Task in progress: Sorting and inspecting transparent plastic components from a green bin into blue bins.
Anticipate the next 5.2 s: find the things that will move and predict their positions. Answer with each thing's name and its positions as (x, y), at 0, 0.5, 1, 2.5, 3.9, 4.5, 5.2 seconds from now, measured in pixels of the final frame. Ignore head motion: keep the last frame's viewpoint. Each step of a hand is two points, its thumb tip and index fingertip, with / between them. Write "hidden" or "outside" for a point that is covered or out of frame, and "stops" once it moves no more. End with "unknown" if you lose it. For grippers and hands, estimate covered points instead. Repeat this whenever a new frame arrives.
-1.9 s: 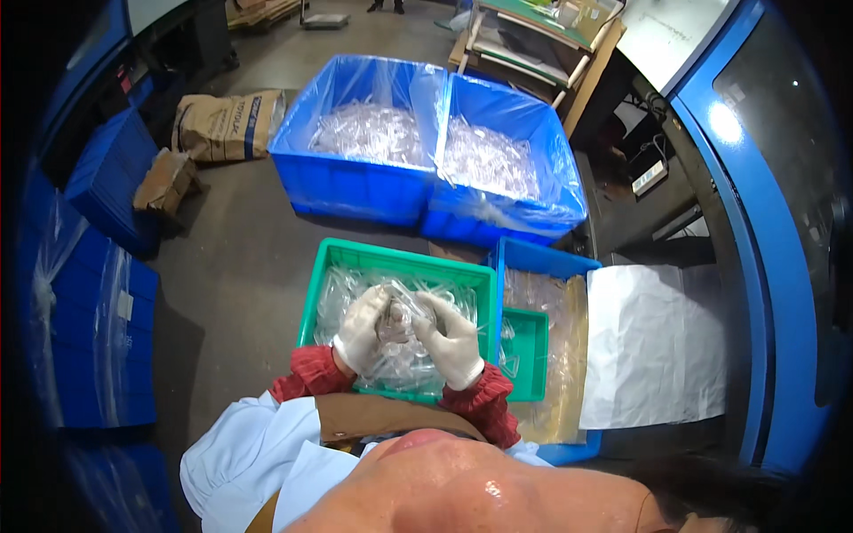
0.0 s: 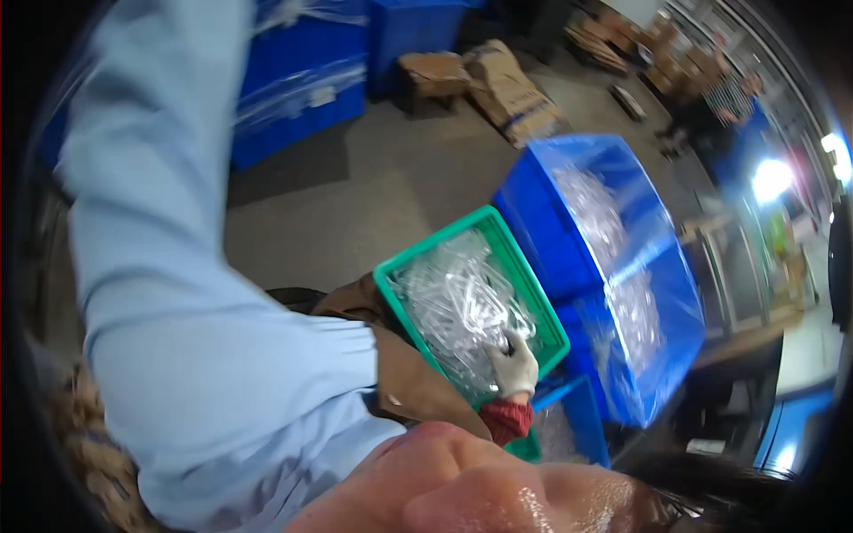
clear plastic triangle: (498, 341) (497, 340) (508, 333) (503, 324) (551, 296) (542, 255) (525, 232)
thin black trimming knife: hidden hidden (540, 353) hidden (570, 340) (564, 294) (554, 259)
right hand: (488, 346)/(505, 333) (490, 354)/(501, 335) (520, 340)/(525, 329) (529, 342)/(523, 332) (571, 310)/(563, 321) (562, 260)/(560, 279) (556, 230)/(555, 249)

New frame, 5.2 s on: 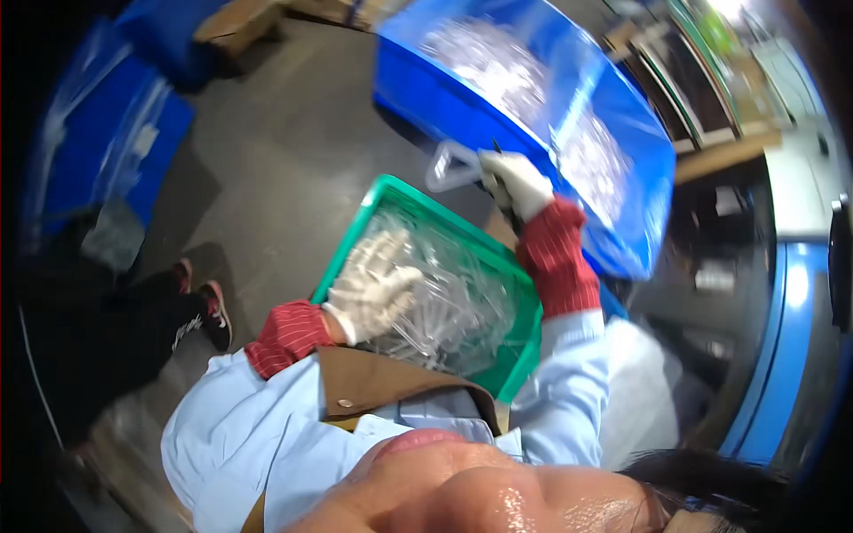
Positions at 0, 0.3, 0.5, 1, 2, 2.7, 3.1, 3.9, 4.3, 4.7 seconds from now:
clear plastic triangle: hidden hidden (495, 292) (499, 298) (381, 303) (390, 296) (374, 314) (410, 348) (417, 348) (431, 345)
thin black trimming knife: (505, 189) (521, 244) (529, 277) (538, 333) (450, 309) (452, 334) (423, 335) (451, 371) (446, 369) hidden
left hand: (405, 297)/(414, 274) (405, 288)/(418, 269) (412, 292)/(417, 279) (435, 302)/(438, 271) (343, 271)/(358, 266) (362, 306)/(382, 305) (325, 283)/(347, 298) (387, 287)/(389, 313) (401, 306)/(398, 334) (412, 304)/(415, 327)
right hand: (494, 150)/(501, 176) (531, 170)/(534, 167) (515, 279)/(514, 261) (518, 316)/(522, 308) (415, 306)/(418, 292) (417, 307)/(414, 280) (390, 326)/(408, 292) (452, 380)/(447, 359) (443, 374)/(441, 355) (471, 361)/(462, 345)

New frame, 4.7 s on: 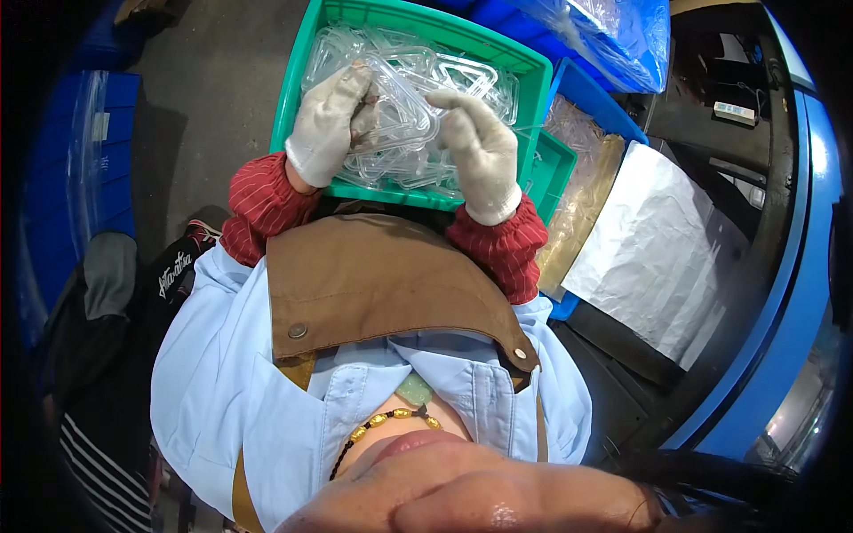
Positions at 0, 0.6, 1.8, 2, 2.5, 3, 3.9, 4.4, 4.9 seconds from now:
clear plastic triangle: (396, 109) (435, 36) hidden hidden hidden hidden hidden hidden hidden
clear plastic triangle: hidden hidden hidden hidden hidden hidden hidden (470, 143) (425, 63)
clear plastic sprue: hidden hidden (511, 120) (518, 120) (530, 115) (508, 104) (575, 83) (515, 78) (594, 122)
thin black trimming knife: hidden hidden (560, 131) (552, 133) (571, 150) (541, 136) (590, 112) (559, 120) (624, 151)
left hand: (358, 71)/(373, 99) (345, 82)/(339, 105) (463, 139)/(493, 112) (483, 142)/(503, 111) (513, 107)/(530, 92) (478, 109)/(507, 84) (450, 71)/(465, 55) (468, 98)/(486, 109) (416, 24)/(412, 47)
right hand: (448, 112)/(434, 103) (477, 44)/(477, 41) (530, 118)/(534, 109) (526, 119)/(530, 107) (532, 133)/(568, 110) (518, 112)/(515, 106) (624, 77)/(600, 72) (515, 107)/(510, 106) (627, 120)/(620, 113)

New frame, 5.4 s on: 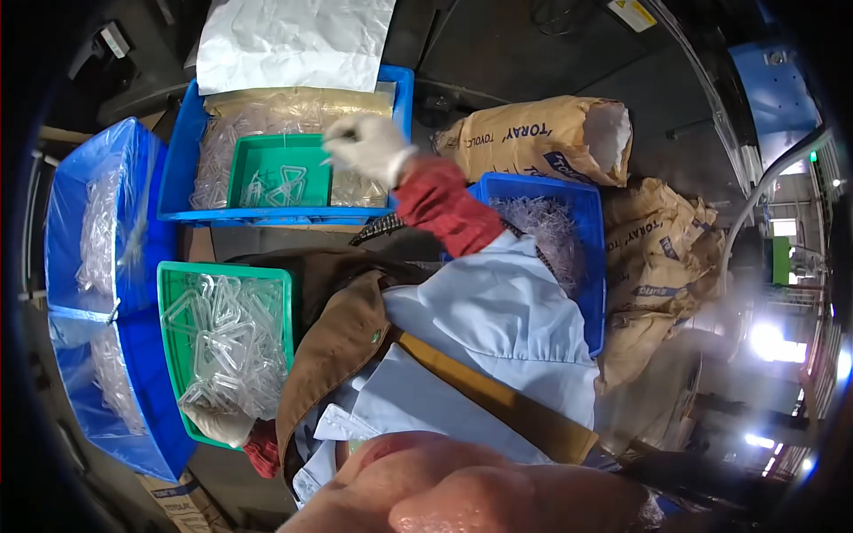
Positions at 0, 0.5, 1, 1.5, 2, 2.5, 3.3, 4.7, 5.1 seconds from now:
clear plastic triangle: (200, 396) (199, 385) (191, 420) (199, 398) (203, 358) (73, 240) (192, 403) (195, 396) (194, 388)
thin black trimming knife: (349, 135) hidden hidden hidden hidden (111, 198) hidden hidden hidden
left hand: (188, 404)/(186, 391) (185, 407)/(188, 396) (191, 428)/(180, 428) (200, 407)/(191, 400) (225, 391)/(210, 393) (197, 391)/(168, 396) (184, 428)/(191, 419) (186, 417)/(191, 407) (190, 405)/(195, 391)
right hand: (331, 144)/(332, 142) (466, 141)/(469, 139) (272, 174)/(269, 177) (439, 149)/(439, 150) (216, 298)/(220, 304) (94, 228)/(86, 226) (175, 375)/(174, 370) (194, 382)/(180, 389) (181, 369)/(175, 361)

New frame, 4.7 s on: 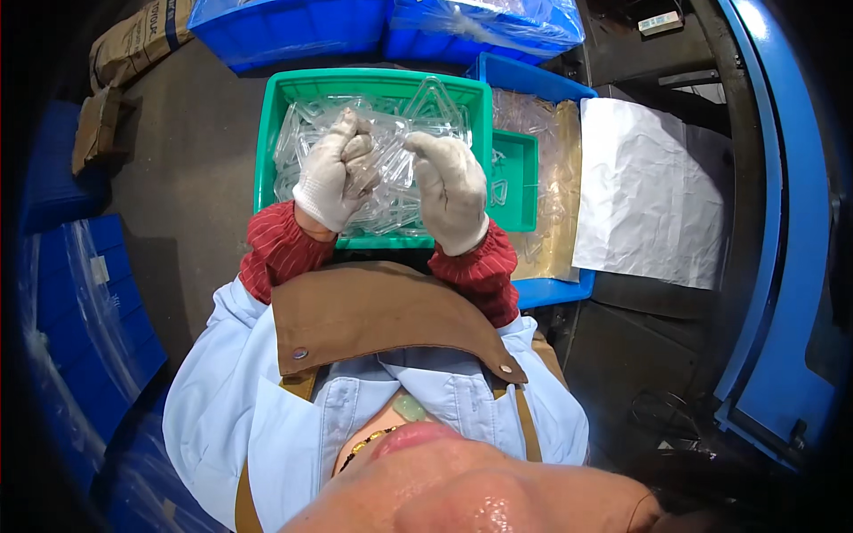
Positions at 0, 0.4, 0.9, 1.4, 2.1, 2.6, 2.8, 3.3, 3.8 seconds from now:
clear plastic triangle: (386, 149) (400, 152) (392, 159) (364, 148) hidden hidden hidden hidden hidden
clear plastic triangle: hidden hidden hidden hidden (429, 106) (427, 139) (395, 128) (391, 143) (387, 145)
thin black trimming knife: hidden hidden hidden hidden (470, 156) (486, 151) (470, 160) (452, 168) hidden
left hand: (341, 114)/(361, 129) (372, 136)/(390, 149) (370, 164)/(384, 161) (330, 158)/(331, 153) (363, 166)/(370, 146) (387, 122)/(402, 130) (372, 119)/(367, 105) (355, 123)/(373, 135) (349, 123)/(368, 141)
right hand: (415, 160)/(413, 141) (438, 151)/(435, 134) (412, 159)/(419, 164) (389, 147)/(401, 157) (442, 127)/(450, 119) (451, 141)/(452, 127) (435, 154)/(432, 142) (416, 151)/(429, 132) (419, 155)/(424, 136)

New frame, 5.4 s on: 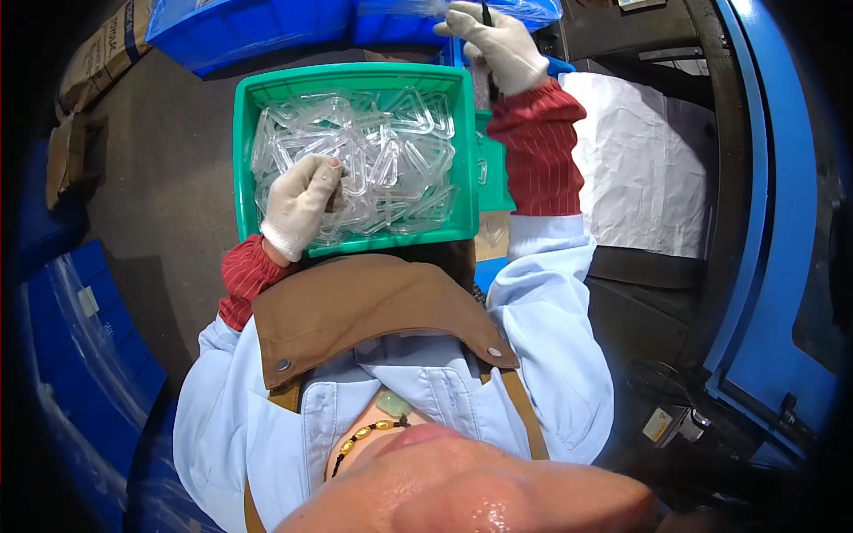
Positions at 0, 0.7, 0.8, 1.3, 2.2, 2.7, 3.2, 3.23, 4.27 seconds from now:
clear plastic triangle: hidden (379, 195) (399, 164) (369, 156) (367, 150) (375, 161) (368, 161) (367, 162) outside
thin black trimming knife: (490, 51) (458, 151) (453, 168) (442, 180) hidden hidden hidden hidden (515, 31)
left hand: (337, 167)/(344, 176) (362, 142)/(388, 159) (370, 145)/(386, 149) (351, 145)/(345, 133) (346, 132)/(356, 135) (356, 147)/(367, 151) (362, 165)/(368, 158) (347, 149)/(356, 148) (325, 163)/(332, 155)
right hand: (437, 50)/(436, 42) (423, 177)/(409, 164) (427, 160)/(424, 141) (404, 181)/(405, 171) (428, 175)/(415, 155) (403, 189)/(401, 173) (445, 146)/(430, 141) (446, 149)/(429, 144) (472, 20)/(473, 25)

